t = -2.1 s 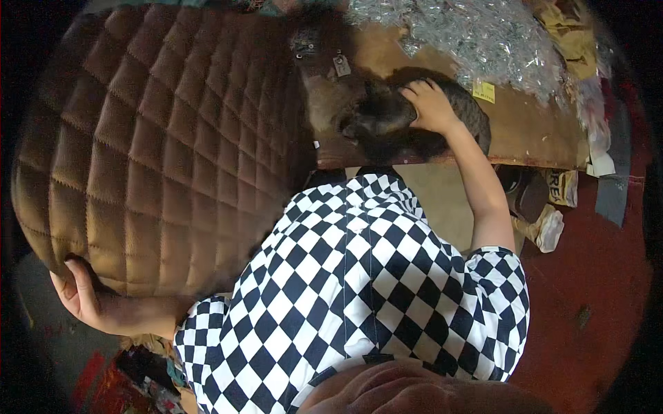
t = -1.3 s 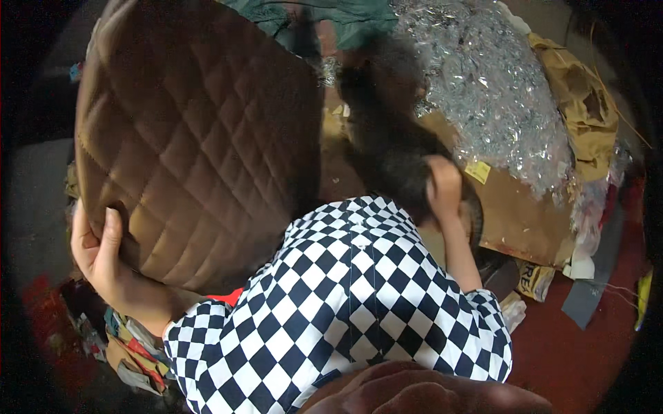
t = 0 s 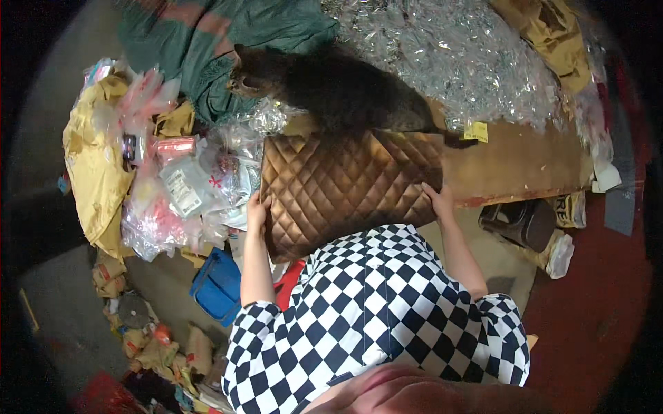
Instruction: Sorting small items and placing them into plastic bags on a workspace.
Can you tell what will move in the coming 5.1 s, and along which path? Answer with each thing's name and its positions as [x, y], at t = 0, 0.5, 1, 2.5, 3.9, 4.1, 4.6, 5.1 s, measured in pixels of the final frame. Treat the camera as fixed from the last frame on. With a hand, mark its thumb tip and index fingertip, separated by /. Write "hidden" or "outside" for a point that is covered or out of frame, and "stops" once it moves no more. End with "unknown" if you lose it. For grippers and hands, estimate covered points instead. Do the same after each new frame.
brown quilted mat: [350, 186] [358, 175] [361, 166] [362, 147] [365, 155] [357, 159] [353, 173] [373, 174]
left hand: [271, 195]/[269, 186] [277, 182]/[275, 178] [291, 174]/[274, 165] [128, 205]/[112, 208] [288, 196]/[275, 200] [293, 192]/[285, 194] [294, 202]/[284, 202] [295, 189]/[296, 188]
right hand: [424, 183]/[426, 179] [437, 159]/[440, 155] [403, 165]/[408, 142] [395, 169]/[394, 148] [443, 196]/[445, 187] [443, 190]/[451, 180] [437, 190]/[446, 184] [452, 174]/[459, 164]

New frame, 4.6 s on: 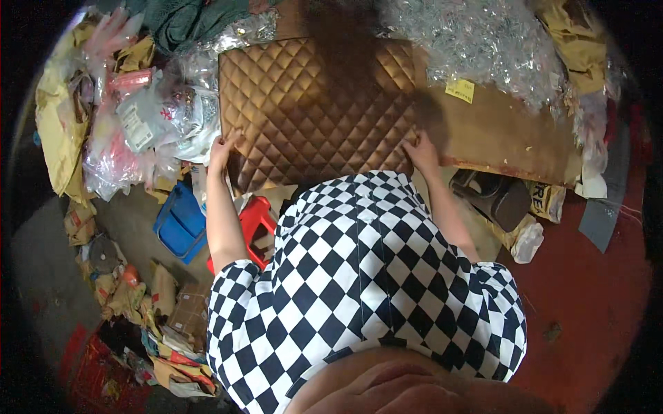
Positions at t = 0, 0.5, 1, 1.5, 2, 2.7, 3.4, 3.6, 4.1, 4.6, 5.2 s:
brown quilted mat: [319, 109] [341, 112] [333, 113] [331, 104] stops
green woven sack with orange stripe: [192, 19] [192, 19] [192, 19] [192, 19] outside hidden outside hidden hidden outside [152, 6]
clear plastic wrapper bag with red mark: hidden hidden hidden [111, 26] [111, 26] [111, 26] [111, 26] [111, 26] [111, 26] [112, 22] [98, 43]
stack of small red-striped zip bags: hidden hidden hidden [109, 28] [109, 28] [109, 28] [109, 28] [109, 28] [109, 28] [108, 24] [95, 46]
left hand: [245, 132]/[237, 131] [248, 117]/[251, 117] [239, 111]/[233, 115] [216, 87]/[201, 76] outside outside outside outside outside [111, 23]/[110, 12] unknown
right hand: [406, 140]/[419, 136] [427, 126]/[437, 119] [426, 121]/[435, 115] [423, 112]/[439, 101] unknown

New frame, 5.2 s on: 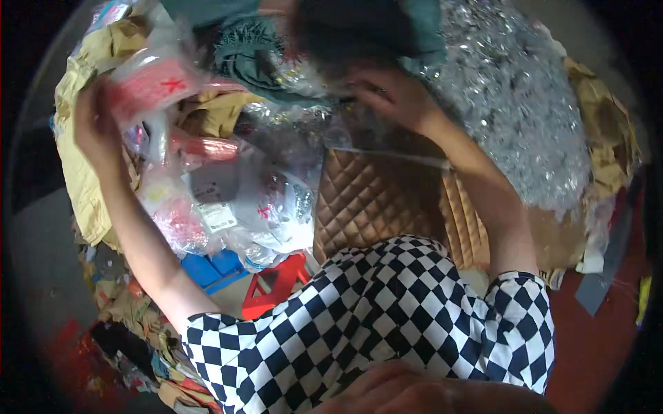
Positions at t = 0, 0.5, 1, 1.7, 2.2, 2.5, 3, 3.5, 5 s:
clear plastic wrapper bag with red mark: [153, 83] [427, 208] [419, 235] [361, 231] [437, 213] [447, 210] [439, 214] [430, 223] [440, 230]
stack of small red-striped zip bags: [150, 88] [429, 225] [414, 246] [365, 245] [442, 229] [452, 227] [444, 231] [437, 240] [448, 253]
left hand: [104, 100]/[104, 77] [423, 218]/[420, 202] [412, 265]/[410, 250] [354, 263]/[352, 252] [462, 279]/[470, 266] [466, 263]/[476, 247] [453, 241]/[443, 232] [435, 246]/[436, 246] [439, 255]/[435, 254]
right hand: [364, 99]/[354, 78] [454, 255]/[457, 228] [462, 250]/[453, 246] [402, 255]/[399, 234] [441, 234]/[444, 224] [447, 223]/[451, 209] [450, 245]/[451, 231] [447, 258]/[445, 243] [475, 250]/[479, 244]

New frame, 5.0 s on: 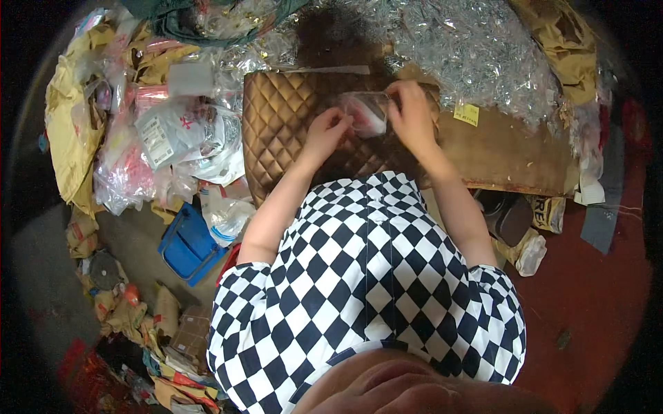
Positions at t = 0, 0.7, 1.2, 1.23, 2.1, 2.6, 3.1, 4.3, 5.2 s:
clear plastic wrapper bag with red mark: [364, 112] [360, 97] [348, 117] [349, 118] [276, 117] [281, 140] [308, 99] [123, 33] [123, 33]
stack of small red-striped zip bags: [366, 117] [354, 100] [342, 117] [342, 118] [389, 116] [343, 124] [346, 114] stops
left hand: [353, 120]/[352, 124] [336, 113]/[327, 90] [316, 105]/[314, 100] [317, 106]/[315, 101] [228, 128]/[237, 136] [237, 139]/[239, 133] [250, 100]/[253, 100] [261, 87]/[243, 77] [260, 85]/[247, 88]
right hand: [391, 98]/[393, 90] [410, 86]/[380, 81] [371, 128]/[364, 107] [366, 133]/[360, 109] [388, 115]/[390, 106] [335, 122]/[337, 101] [343, 93]/[340, 92] [424, 123]/[436, 122] [438, 113]/[436, 114]

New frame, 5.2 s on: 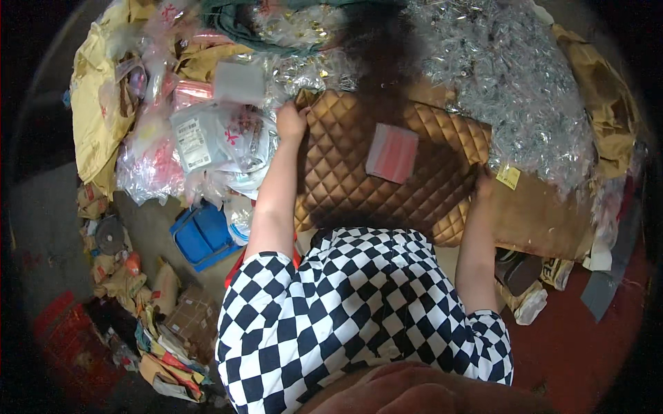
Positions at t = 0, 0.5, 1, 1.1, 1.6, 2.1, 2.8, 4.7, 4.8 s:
brown quilted mat: [392, 168] [390, 154] [389, 155] [389, 156] [386, 161] stops
left hand: [310, 108]/[296, 108] [310, 82]/[314, 86] [306, 88]/[293, 92] [309, 92]/[293, 92] [359, 147]/[357, 125] [353, 148]/[349, 128] [353, 158]/[349, 136] [344, 184]/[337, 161] unknown
right hand: [479, 163]/[477, 163] [483, 149]/[482, 150] [482, 150]/[484, 151] [483, 152]/[489, 150] [458, 99]/[449, 90] [490, 43]/[515, 35] [428, 203]/[437, 181] [462, 211]/[464, 197] [478, 194]/[480, 191]

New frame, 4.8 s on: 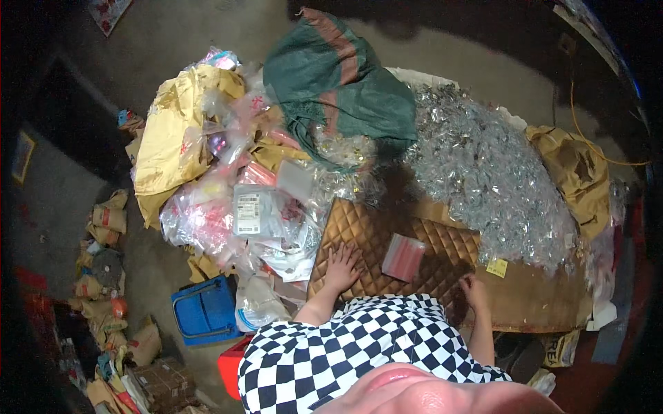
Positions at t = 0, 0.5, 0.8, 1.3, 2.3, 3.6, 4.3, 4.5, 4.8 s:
right hand: [462, 280]/[464, 279] [451, 273]/[449, 279] [449, 282]/[439, 290] [451, 275]/[444, 282] stops

